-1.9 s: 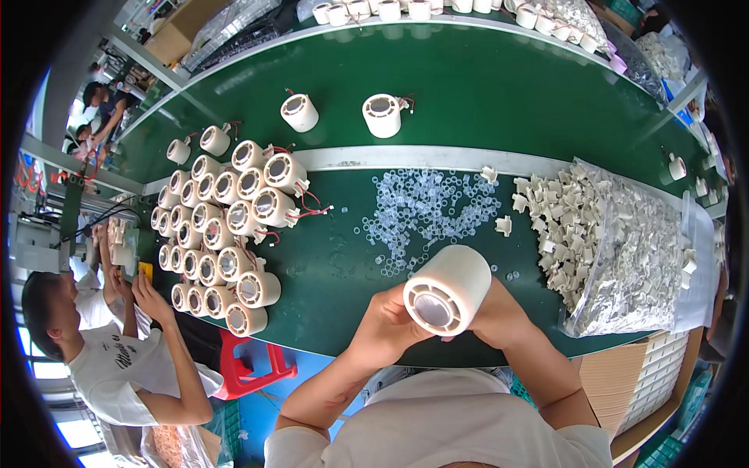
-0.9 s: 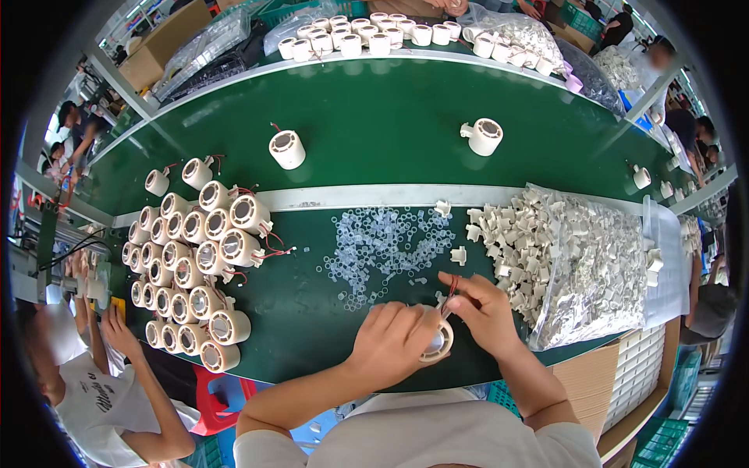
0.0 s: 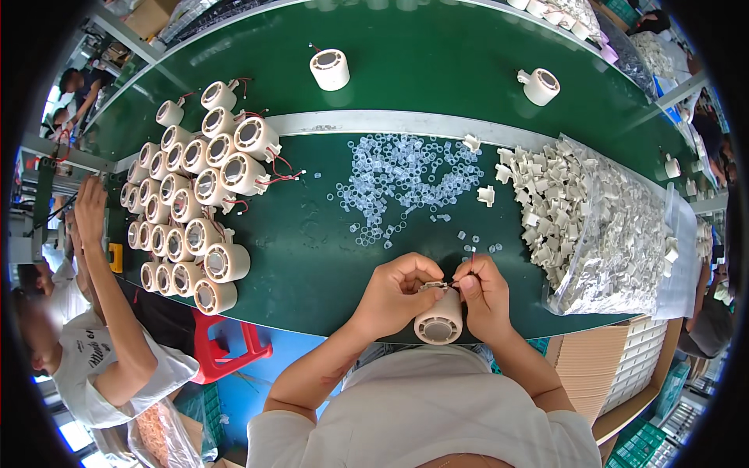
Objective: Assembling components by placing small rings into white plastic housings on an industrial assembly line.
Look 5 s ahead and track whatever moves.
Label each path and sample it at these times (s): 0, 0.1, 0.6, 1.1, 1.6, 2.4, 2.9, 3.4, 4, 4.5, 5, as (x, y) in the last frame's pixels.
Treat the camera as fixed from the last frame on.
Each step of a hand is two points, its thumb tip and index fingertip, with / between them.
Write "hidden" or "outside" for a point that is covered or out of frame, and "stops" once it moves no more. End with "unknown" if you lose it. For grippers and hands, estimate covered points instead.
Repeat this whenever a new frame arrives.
white cylindrical housing: (439, 316) (441, 314) (441, 321) (432, 319) (430, 316) (439, 293) (409, 234) (519, 157) (577, 97) stops
white cylindrical housing: (329, 69) (329, 69) (329, 69) (329, 69) (329, 69) (329, 69) (329, 69) (329, 69) (482, 171) (449, 315) (446, 310)
small white plastic clip: (486, 195) (486, 195) (484, 200) (442, 291) (430, 294) (413, 297) (435, 276) hidden hidden hidden hidden
small clear plastic ring: hidden hidden hidden hidden hidden (469, 218) (441, 276) hidden hidden hidden hidden
left hand: (439, 292)/(444, 277) (440, 291)/(446, 277) (432, 298)/(443, 288) (425, 295)/(440, 280) (424, 296)/(440, 281) (419, 304)/(421, 288) (424, 280)/(422, 255) (477, 181)/(463, 177) (473, 194)/(486, 151) (442, 297)/(443, 271) (445, 289)/(453, 277)
right hand: (457, 279)/(452, 280) (454, 270)/(450, 271) (492, 203)/(492, 194) (443, 297)/(439, 277) (445, 285)/(428, 283) (468, 227)/(472, 220) (442, 282)/(447, 275) (484, 183)/(503, 121) (514, 158)/(506, 165) (455, 273)/(449, 270) (458, 261)/(456, 260)

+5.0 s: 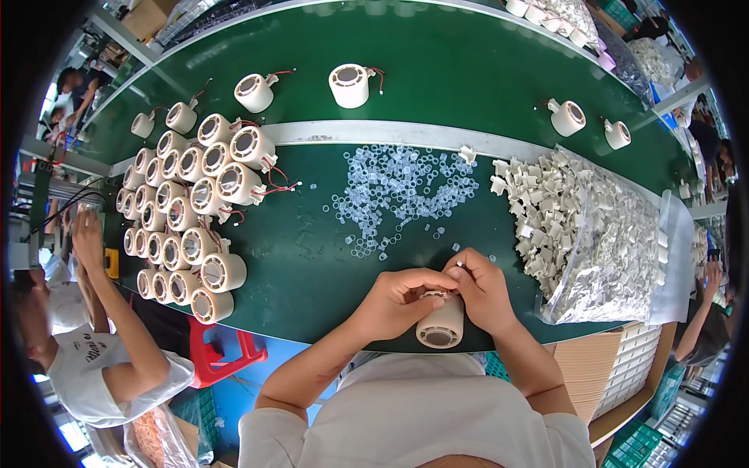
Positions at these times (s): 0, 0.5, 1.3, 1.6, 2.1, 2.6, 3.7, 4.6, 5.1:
white cylindrical housing: (440, 322) (435, 330) (428, 327) (422, 327) (418, 323) (412, 321) (348, 244) (485, 77) (520, 88)
white cylindrical housing: (254, 92) (254, 92) (254, 92) (254, 92) (254, 92) (254, 92) (254, 92) (254, 92) (445, 254)
small white plastic clip: hidden (502, 167) (428, 296) (419, 300) (404, 306) (397, 316) (408, 271) hidden hidden
left hand: (440, 300)/(447, 288) (428, 308)/(439, 299) (424, 299)/(437, 289) (415, 303)/(430, 290) (409, 311)/(413, 302) (392, 321)/(399, 310) (396, 271)/(397, 245) (458, 81)/(451, 68) (427, 277)/(443, 226)
right hand: (452, 273)/(450, 272) (496, 185)/(502, 185) (446, 296)/(436, 290) (440, 293)/(421, 293) (444, 267)/(441, 263) (436, 230)/(446, 227) (421, 283)/(420, 269) (494, 220)/(502, 227) (460, 233)/(454, 217)

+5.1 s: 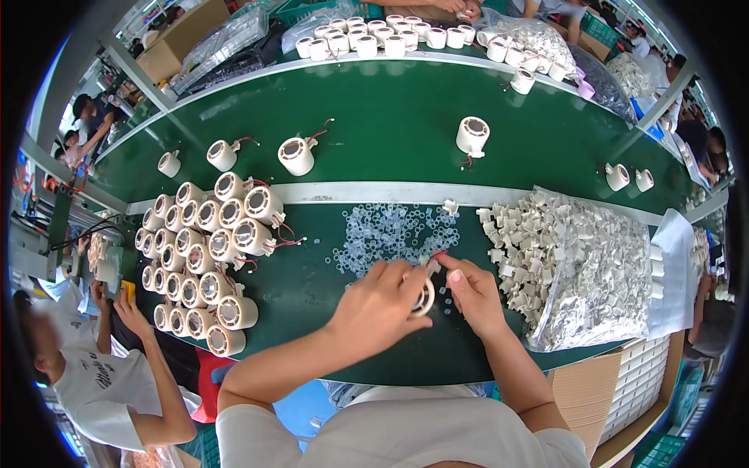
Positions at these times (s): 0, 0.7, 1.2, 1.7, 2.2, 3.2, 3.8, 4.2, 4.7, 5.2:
white cylindrical housing: (419, 292) (397, 350) (395, 348) (391, 349) (391, 346) (391, 352) (387, 354) (370, 361) (343, 304) (388, 315)
small white plastic clip: (451, 207) (451, 207) (451, 207) (456, 243) (449, 305) (414, 330) (386, 358) (370, 373) (403, 328) hidden
left hand: (415, 316)/(424, 271) (413, 324)/(412, 309) (410, 326)/(418, 317) (404, 328)/(412, 319) (406, 328)/(415, 319) (401, 337)/(418, 321) (402, 344)/(414, 326) (367, 376)/(371, 364) (392, 332)/(392, 309) (408, 338)/(404, 311)
right hand: (444, 276)/(438, 262) (424, 313)/(422, 312) (434, 253)/(422, 245) (464, 246)/(453, 232) (453, 308)/(444, 297) (425, 325)/(415, 320) (426, 325)/(405, 322) (434, 331)/(421, 326) (420, 336)/(423, 331) (422, 338)/(422, 316)

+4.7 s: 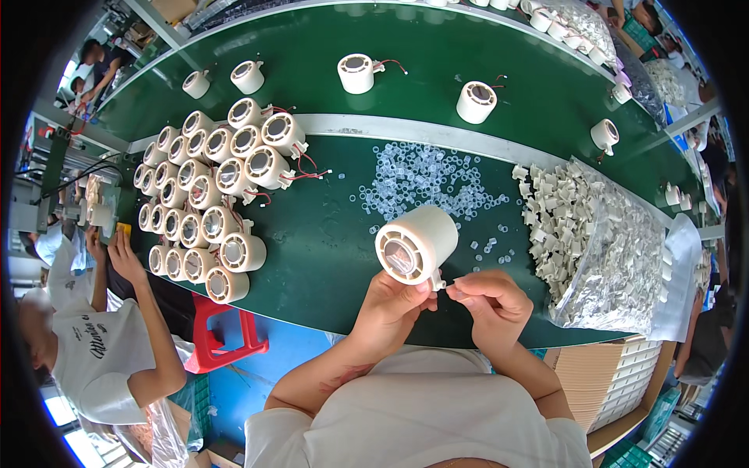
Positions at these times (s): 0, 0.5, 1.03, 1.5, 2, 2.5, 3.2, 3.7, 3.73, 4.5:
white cylindrical housing: (417, 245) (464, 263) (580, 111) (616, 142) stops
white cylindrical housing: (476, 102) (476, 102) (523, 107) (531, 253) (464, 320) (457, 317) (452, 324) (454, 315) stops
small white plastic clip: hidden hidden (521, 172) (521, 172) (521, 172) (521, 172) (524, 169) (454, 291) (453, 291) (429, 307)
left hand: (428, 286)/(427, 259) (442, 294)/(441, 263) (517, 124)/(512, 95) (496, 267)/(521, 229) (457, 302)/(460, 290) (453, 296)/(462, 284) (442, 303)/(456, 295) (438, 293)/(453, 286) (438, 292)/(454, 286) (430, 310)/(436, 300)
right hand: (455, 294)/(462, 288) (454, 296)/(458, 271) (557, 125)/(574, 105) (522, 220)/(517, 225) (470, 278)/(468, 279) (473, 270)/(470, 273) (528, 174)/(528, 163) (465, 296)/(463, 283) (465, 296)/(462, 283) (519, 231)/(515, 216)

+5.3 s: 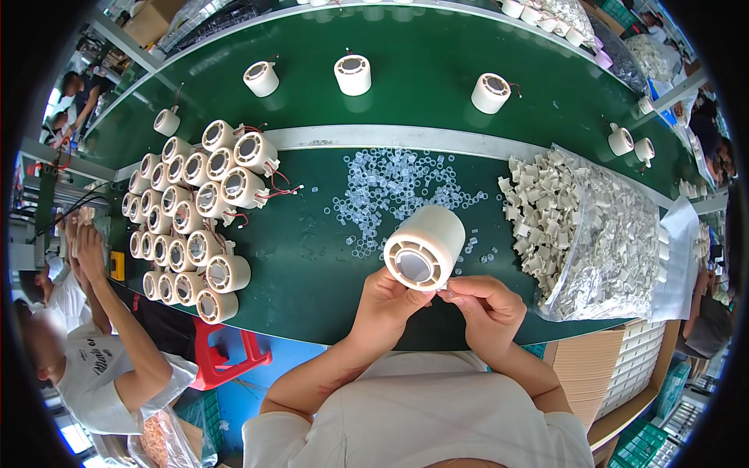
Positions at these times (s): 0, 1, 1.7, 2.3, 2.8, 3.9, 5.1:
white cylindrical housing: (425, 248) (584, 127) (614, 137) stops
white cylindrical housing: (490, 92) (490, 92) (453, 260) (432, 318) (431, 322) (428, 321) (437, 314)
small white plastic clip: hidden hidden hidden hidden hidden (535, 234) (420, 302)
left hand: (430, 288)/(431, 269) (398, 291)/(405, 266) (396, 260)/(394, 238) (419, 288)/(412, 276) (431, 300)/(432, 288) (422, 304)/(435, 296) (421, 308)/(429, 296)
right hand: (450, 295)/(453, 286) (574, 129)/(593, 126) (444, 262)/(433, 235) (435, 287)/(440, 286) (443, 284)/(440, 284) (523, 233)/(524, 225) (478, 255)/(468, 243)

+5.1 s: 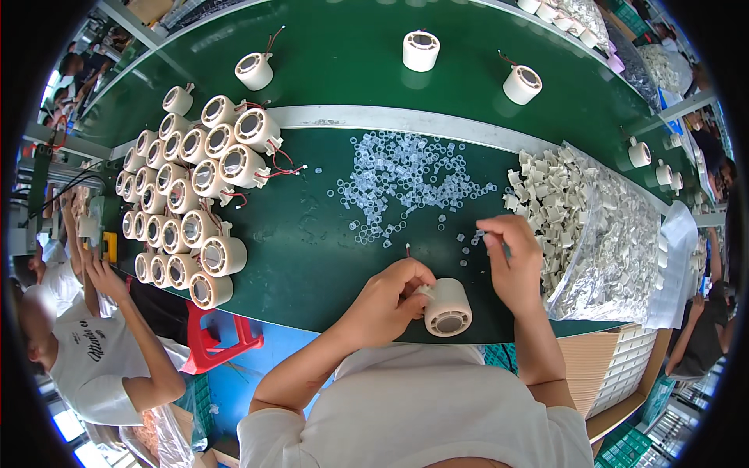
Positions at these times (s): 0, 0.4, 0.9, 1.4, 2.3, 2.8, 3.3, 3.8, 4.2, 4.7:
white cylindrical housing: (447, 308) (450, 311) (421, 242) (489, 285) (578, 105) stops
white cylindrical housing: (522, 84) (522, 84) (522, 84) (522, 84) (594, 99) (438, 307) (451, 324) (441, 322) (442, 317) (438, 315)
small white plastic clip: (423, 292) (417, 311) (436, 280) hidden hidden hidden hidden hidden hidden hidden
small white plastic clip: hidden hidden hidden hidden hidden hidden hidden hidden (534, 261) (485, 285)
left hand: (423, 299)/(431, 287) (415, 317)/(422, 302) (426, 279)/(427, 258) (432, 300)/(441, 280) (395, 285)/(400, 268) (426, 277)/(422, 251) (440, 303)/(443, 282) (432, 302)/(444, 297) (426, 300)/(438, 291) (423, 295)/(439, 286)
right hand: (484, 248)/(475, 235) (494, 224)/(490, 216) (446, 290)/(449, 286) (457, 283)/(450, 252) (585, 106)/(598, 86) (436, 308)/(436, 275) (450, 284)/(447, 283) (451, 277)/(449, 274) (535, 262)/(542, 261) (486, 286)/(492, 271)

